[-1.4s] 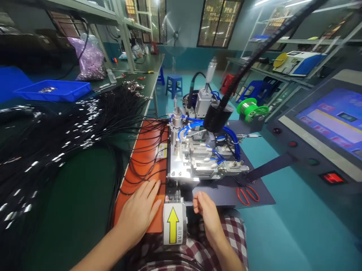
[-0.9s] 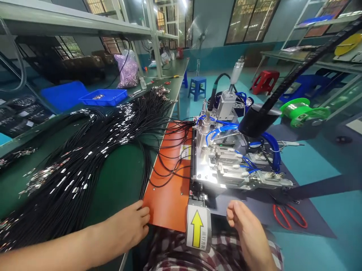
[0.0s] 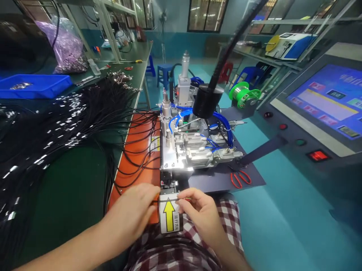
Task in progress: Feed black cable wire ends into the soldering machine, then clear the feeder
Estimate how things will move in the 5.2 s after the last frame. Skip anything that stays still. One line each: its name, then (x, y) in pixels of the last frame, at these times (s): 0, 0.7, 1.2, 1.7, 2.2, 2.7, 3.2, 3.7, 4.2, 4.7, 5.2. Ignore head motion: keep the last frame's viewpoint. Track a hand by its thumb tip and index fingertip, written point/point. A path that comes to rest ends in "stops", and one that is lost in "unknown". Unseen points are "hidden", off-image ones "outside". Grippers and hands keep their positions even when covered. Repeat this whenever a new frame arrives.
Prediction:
black cable with stripped wire ends: (118, 190) (130, 191) (130, 192) (129, 192) (131, 189) (131, 188) (133, 184) (133, 184) (133, 185) (132, 191) (133, 192)
left hand: (156, 203)/(162, 199) (181, 192)/(183, 194) (185, 190)/(185, 193) (182, 188)/(182, 189) (180, 184)/(177, 190) (182, 195)/(180, 197) (185, 198)/(182, 204) (185, 195)/(182, 199) (186, 193)/(183, 197) (187, 199)/(185, 204) (188, 202)/(186, 207)
right hand: (178, 199)/(178, 199) (189, 187)/(188, 192) (182, 194)/(185, 200) (179, 195)/(181, 203) (180, 195)/(181, 202) (189, 192)/(189, 199) (185, 190)/(185, 199) (195, 185)/(189, 193) (187, 189)/(188, 199) (187, 190)/(191, 199) (185, 194)/(189, 200)

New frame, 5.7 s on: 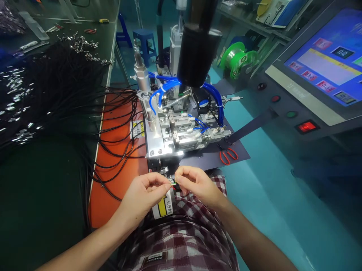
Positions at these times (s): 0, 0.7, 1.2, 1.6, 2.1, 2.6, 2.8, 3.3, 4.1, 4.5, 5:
black cable with stripped wire ends: (109, 191) (109, 192) (109, 188) (111, 184) (111, 184) (111, 184) (111, 184) (111, 183) (111, 182) (111, 183) (108, 185)
left hand: (174, 185)/(171, 190) (171, 183)/(171, 184) (158, 174)/(165, 173) (157, 175)/(166, 169) (156, 177)/(165, 169) (156, 177)/(165, 170) (155, 178)/(166, 170) (156, 177)/(165, 170) (157, 176)/(165, 169) (166, 181)/(168, 179) (168, 178)/(168, 183)
right hand: (175, 177)/(179, 184) (170, 180)/(174, 187) (168, 168)/(171, 173) (169, 167)/(172, 172) (168, 167)/(172, 172) (168, 167)/(171, 172) (169, 167)/(172, 171) (171, 167)/(173, 173) (168, 165)/(171, 171) (171, 173)/(174, 179) (167, 183)/(171, 187)

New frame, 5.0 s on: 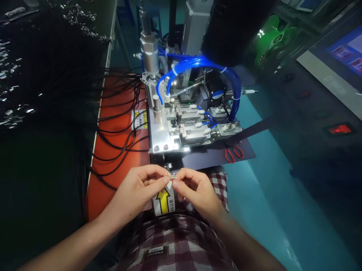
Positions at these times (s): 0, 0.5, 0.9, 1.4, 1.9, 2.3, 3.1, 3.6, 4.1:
left hand: (173, 177)/(172, 182) (175, 180)/(173, 181) (175, 177)/(172, 183) (173, 177)/(169, 184) (174, 178)/(171, 183) (174, 178)/(169, 185) (169, 178)/(174, 177) (158, 173)/(170, 168) (157, 174)/(169, 167)
right hand: (171, 183)/(176, 187) (177, 177)/(178, 181) (175, 178)/(177, 182) (180, 177)/(179, 180) (176, 180)/(177, 185) (175, 181)/(177, 186) (175, 172)/(178, 178) (173, 163)/(176, 169) (173, 164)/(176, 169)

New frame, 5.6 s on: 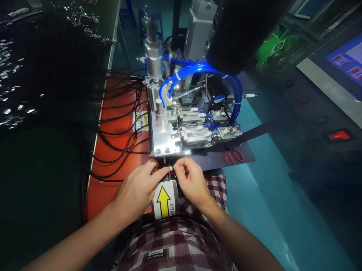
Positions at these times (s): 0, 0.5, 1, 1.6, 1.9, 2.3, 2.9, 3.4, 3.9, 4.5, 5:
right hand: (177, 165)/(175, 170) (170, 166)/(170, 168) (173, 166)/(170, 170) (174, 165)/(173, 169) (175, 166)/(174, 171) (173, 164)/(176, 170) (174, 172)/(174, 180) (176, 163)/(176, 172) (173, 164)/(175, 171) stops

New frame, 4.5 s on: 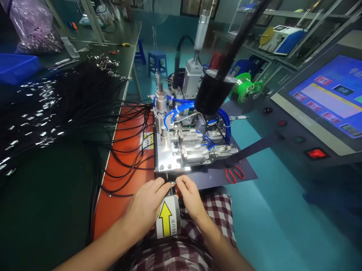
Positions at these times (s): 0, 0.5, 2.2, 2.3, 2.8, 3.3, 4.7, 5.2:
black cable with stripped wire ends: (116, 196) (117, 196) (126, 175) stops
black cable with stripped wire ends: hidden hidden (88, 200) (127, 209) (114, 200) (121, 200) stops
left hand: (163, 194)/(172, 186) (161, 191)/(171, 185) (107, 243)/(121, 237) (111, 219)/(128, 209) (178, 202)/(183, 197) (182, 196)/(187, 195) (182, 193)/(180, 192) (180, 196)/(179, 192)
right hand: (177, 178)/(177, 188) (176, 179)/(177, 186) (195, 190)/(194, 198) (189, 196)/(188, 195) (181, 201)/(180, 196) (188, 195)/(188, 197) (185, 193)/(184, 199) (183, 198)/(182, 206)

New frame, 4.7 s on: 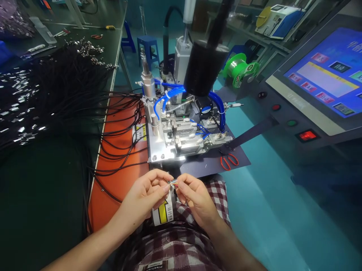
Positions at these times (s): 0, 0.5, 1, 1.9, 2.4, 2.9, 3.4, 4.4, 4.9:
left hand: (175, 183)/(173, 182) (173, 185)/(172, 182) (173, 184)/(172, 184) (171, 184)/(172, 184) (172, 184)/(169, 190) (174, 187)/(171, 193) (175, 192)/(170, 199) (173, 187)/(167, 195) (174, 187)/(167, 194)
right hand: (178, 182)/(177, 188) (176, 187)/(176, 195) (177, 184)/(175, 187) (172, 189)/(171, 193) (176, 189)/(176, 192) (176, 185)/(178, 191) (176, 186)/(179, 192) (175, 183)/(174, 187) (171, 188)/(172, 189)

